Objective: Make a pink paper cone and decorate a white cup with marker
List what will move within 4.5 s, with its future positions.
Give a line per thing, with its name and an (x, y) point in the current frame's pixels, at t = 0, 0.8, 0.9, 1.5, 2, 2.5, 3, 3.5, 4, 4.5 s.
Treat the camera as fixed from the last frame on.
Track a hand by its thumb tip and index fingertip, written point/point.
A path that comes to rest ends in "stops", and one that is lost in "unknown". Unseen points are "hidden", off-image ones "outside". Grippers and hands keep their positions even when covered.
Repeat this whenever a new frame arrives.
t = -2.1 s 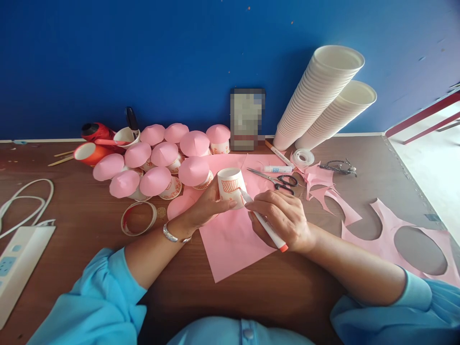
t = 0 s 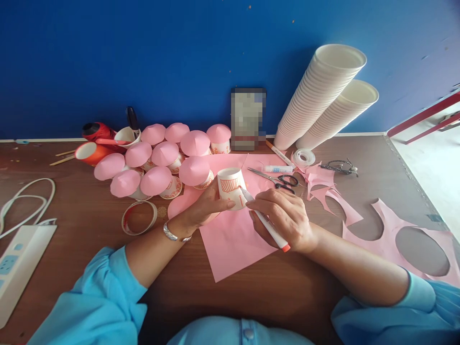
left hand: (243, 203)/(243, 185) (243, 203)/(243, 190) (243, 203)/(242, 191) (243, 202)/(242, 189) (244, 204)/(242, 192) stops

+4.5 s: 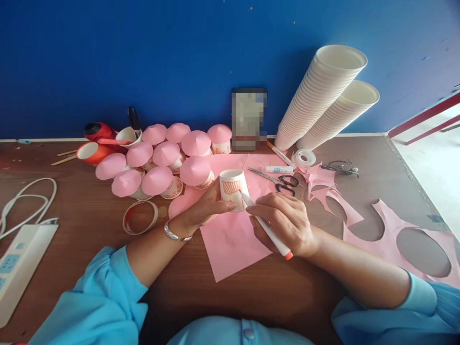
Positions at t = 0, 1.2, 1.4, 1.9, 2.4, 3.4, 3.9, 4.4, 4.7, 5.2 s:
white marker with red end: (266, 225) (277, 197) (276, 184) (275, 190) (275, 190) (260, 227) (258, 225) (257, 228) stops
left hand: (243, 204)/(241, 192) (241, 202)/(243, 185) (240, 202)/(243, 184) (242, 203)/(242, 191) (241, 203)/(242, 189) (249, 204)/(240, 188) (249, 205)/(242, 182) unknown
right hand: (255, 213)/(247, 212) (262, 192)/(262, 191) (265, 178)/(265, 184) (263, 184)/(264, 190) (261, 186)/(263, 190) (247, 219)/(239, 216) (246, 218)/(237, 216) (245, 217)/(237, 219) stops

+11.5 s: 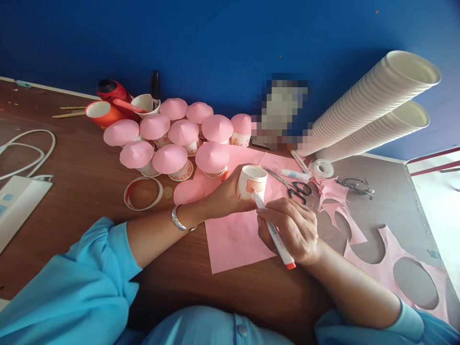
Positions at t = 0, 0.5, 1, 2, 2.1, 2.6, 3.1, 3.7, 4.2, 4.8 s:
left hand: (269, 208)/(259, 186) (269, 205)/(261, 184) (269, 210)/(261, 180) stops

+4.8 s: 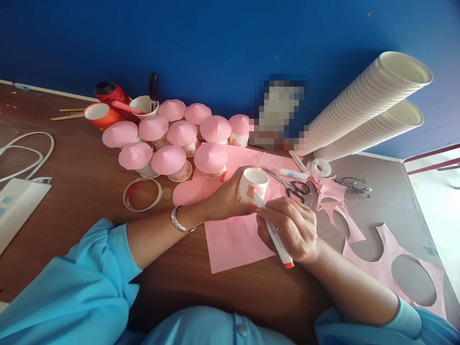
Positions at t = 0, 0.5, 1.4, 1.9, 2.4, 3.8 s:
left hand: (266, 215)/(261, 179) (267, 206)/(260, 177) stops

